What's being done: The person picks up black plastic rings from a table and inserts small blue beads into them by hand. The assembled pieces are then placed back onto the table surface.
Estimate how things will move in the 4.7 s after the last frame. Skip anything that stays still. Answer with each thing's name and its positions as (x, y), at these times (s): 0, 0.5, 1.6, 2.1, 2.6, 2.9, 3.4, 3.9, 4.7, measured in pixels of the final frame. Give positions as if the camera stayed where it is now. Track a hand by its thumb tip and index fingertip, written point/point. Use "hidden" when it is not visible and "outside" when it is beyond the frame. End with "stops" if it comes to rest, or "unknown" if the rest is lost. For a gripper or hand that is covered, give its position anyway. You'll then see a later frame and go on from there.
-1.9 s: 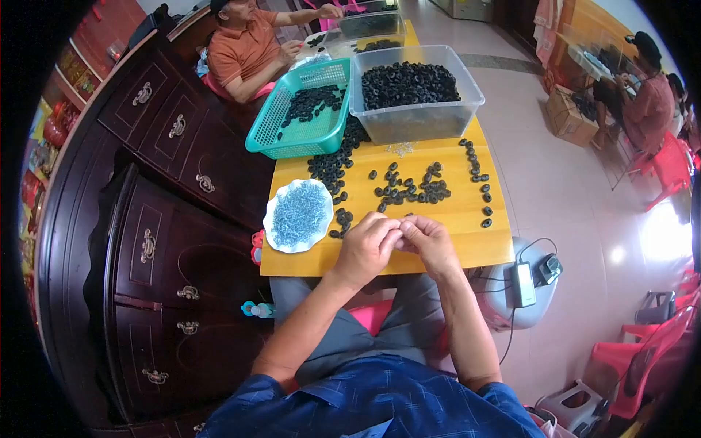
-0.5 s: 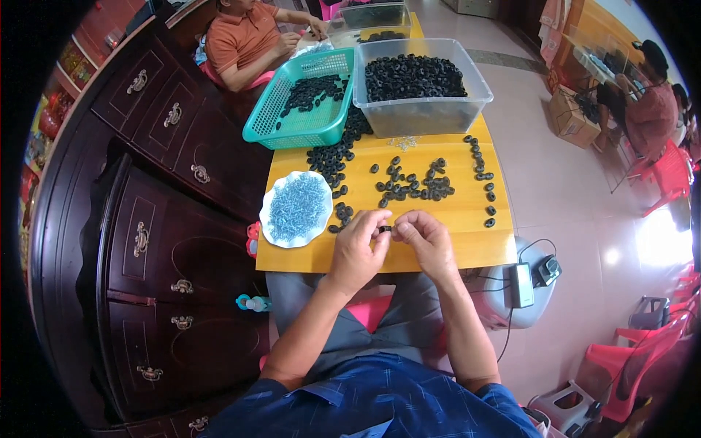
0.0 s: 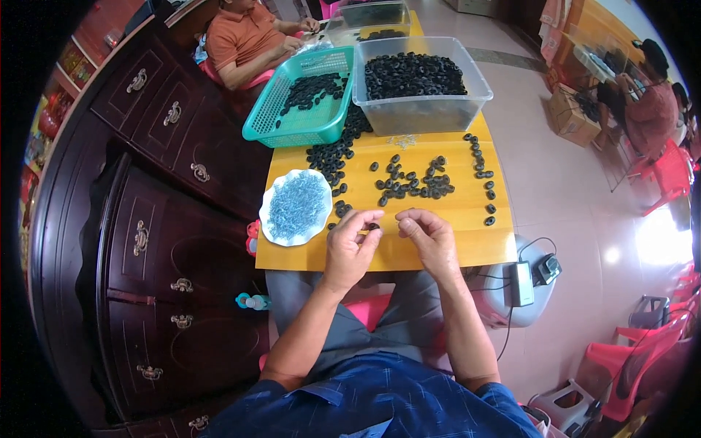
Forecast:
black oval plastic ring: (373, 227) (381, 232) (383, 243) (383, 241) (381, 241) (385, 237) (377, 237) (369, 261) (369, 261)
small black plastic insert: (410, 209) (410, 209) (410, 209) (410, 209) (406, 216) (396, 226) (389, 237) (377, 260) hidden
left hand: (380, 232)/(378, 215) (383, 237)/(378, 223) (386, 250)/(385, 236) (382, 246)/(382, 239) (381, 244)/(381, 238) (384, 243)/(384, 236) (374, 241)/(373, 234) (365, 265)/(366, 256) (366, 264)/(363, 261)
right hand: (402, 222)/(398, 219) (392, 232)/(393, 229) (391, 241)/(394, 240) (414, 215)/(412, 202) (409, 217)/(408, 214) (400, 229)/(396, 225) (397, 231)/(391, 230) (386, 253)/(383, 255) (375, 257)/(378, 261)

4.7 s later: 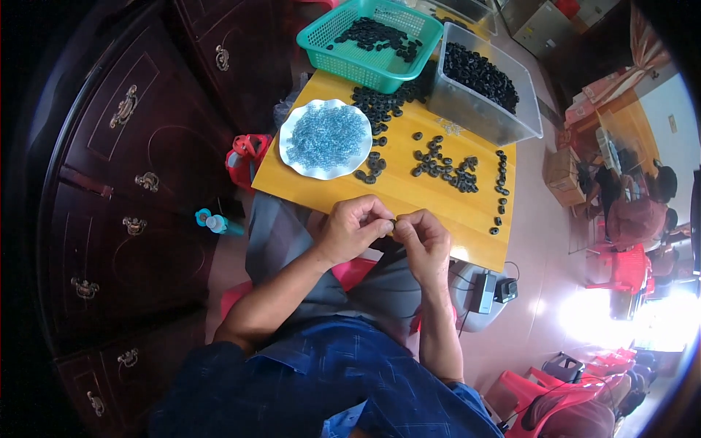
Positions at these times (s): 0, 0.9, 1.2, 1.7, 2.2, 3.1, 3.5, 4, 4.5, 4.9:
left hand: (388, 226)/(388, 222) (388, 231)/(399, 215) (384, 230)/(400, 214) (385, 220)/(398, 201) (390, 221)/(411, 200) (395, 210)/(407, 199) (380, 59)/(392, 39) (437, 177)/(443, 171) (438, 180)/(437, 176) (442, 200)/(445, 196)
right hand: (401, 223)/(400, 227) (408, 221)/(388, 214) (399, 221)/(391, 215) (392, 212)/(384, 206) (391, 215)/(386, 202) (406, 208)/(394, 199) (417, 204)/(408, 196) (414, 204)/(410, 202) (425, 202)/(421, 198) (447, 202)/(435, 195)

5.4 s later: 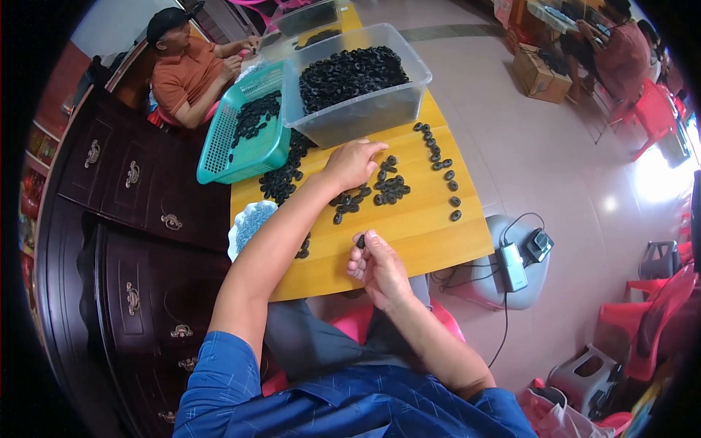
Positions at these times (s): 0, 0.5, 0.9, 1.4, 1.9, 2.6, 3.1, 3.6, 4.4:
black oval plastic ring: (361, 242) (359, 244) (356, 244) (357, 244) (343, 251) (340, 254) (338, 258) (337, 258) (339, 252)
left hand: (374, 162)/(383, 148) (385, 161)/(386, 158) (367, 157)/(371, 153) (327, 223)/(333, 211) (332, 239)/(336, 228) (327, 242)/(329, 229) (322, 242)/(323, 228) (324, 246)/(327, 234) (323, 227)/(321, 214)
right hand: (372, 231)/(358, 241) (369, 235)/(353, 243) (366, 236)/(353, 243) (369, 235)/(356, 240) (357, 244)/(346, 246) (344, 252)/(339, 248) (336, 263)/(334, 252) (336, 264)/(334, 255) (341, 258)/(336, 252)

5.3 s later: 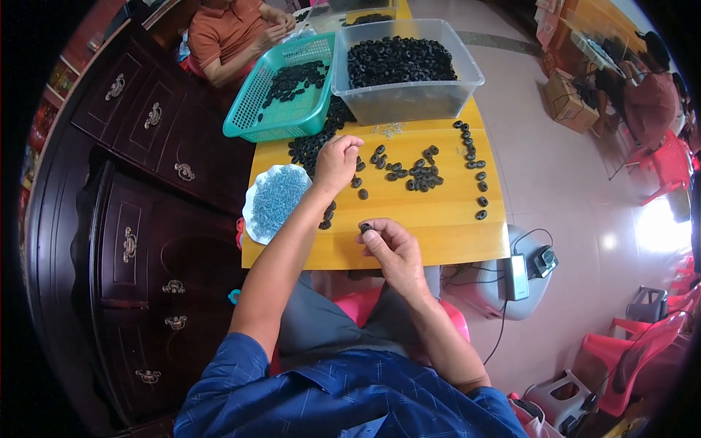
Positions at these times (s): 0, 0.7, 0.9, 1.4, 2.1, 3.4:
bunch of black plastic rings: (371, 168) (363, 166) (360, 165) (353, 163) (344, 161) hidden
left hand: (359, 149)/(361, 145) (362, 155)/(359, 145) (386, 175)/(376, 152) (368, 154)/(366, 151) (386, 193)/(379, 164) (384, 152)/(389, 143)

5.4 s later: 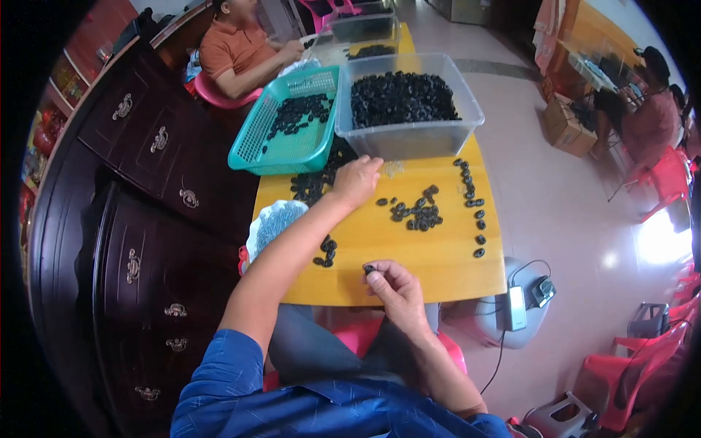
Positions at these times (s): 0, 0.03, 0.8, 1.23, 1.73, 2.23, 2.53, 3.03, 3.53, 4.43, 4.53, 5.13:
black oval plastic ring: (369, 268) (369, 270) (364, 269) (365, 271) (366, 268) (367, 266) (360, 271) (355, 275) (349, 284) (364, 268) (366, 266) (367, 276)
left hand: (376, 174)/(379, 164) (378, 175)/(379, 164) (381, 193)/(383, 189) (393, 198)/(394, 191) (391, 194)/(391, 193) (355, 245)/(359, 245) (353, 263)/(356, 257) (348, 267)/(352, 263) (340, 279)/(345, 279) (357, 274)/(358, 248) (363, 280)/(362, 249) (366, 277)/(370, 261)
right hand: (372, 272)/(366, 266) (372, 273)/(366, 267) (367, 275)/(361, 268) (368, 276)/(362, 270) (368, 273)/(362, 267) (371, 271)/(362, 263) (364, 275)/(357, 267) (359, 278)/(353, 274) (355, 281)/(350, 281) (368, 272)/(364, 276) (376, 269)/(371, 272) (377, 273)/(370, 274)

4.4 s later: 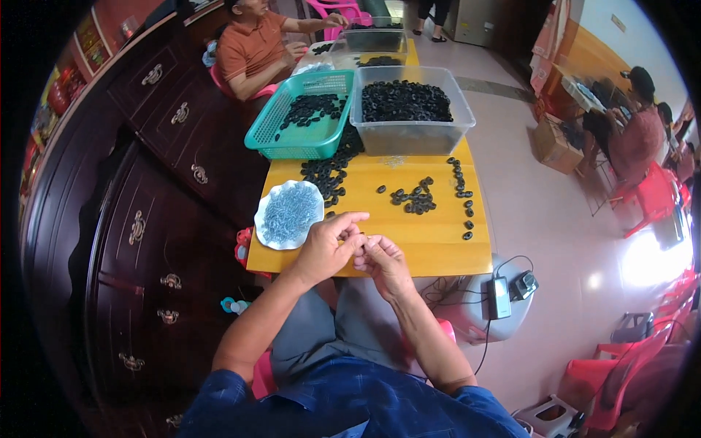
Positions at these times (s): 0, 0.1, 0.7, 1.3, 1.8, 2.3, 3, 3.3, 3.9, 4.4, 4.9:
black oval plastic ring: hidden hidden hidden hidden hidden hidden hidden hidden (422, 216) (391, 251) (388, 255)
left hand: (361, 240)/(364, 217) (367, 245)/(368, 217) (369, 245)/(374, 229) (371, 245)/(378, 229) (364, 252)/(370, 229) (293, 136)/(291, 116) (362, 260)/(364, 256) (363, 260)/(365, 257) (364, 260)/(365, 257) (391, 258)/(392, 244) (389, 260)/(386, 253)
right hand: (370, 242)/(366, 245) (377, 239)/(373, 242) (378, 243)/(372, 244) (379, 241)/(371, 242) (369, 243)/(356, 247) (363, 245)/(350, 248) (430, 210)/(430, 208) (426, 220)/(427, 213) (422, 221)/(427, 217) (397, 250)/(400, 251) (455, 185)/(457, 183)

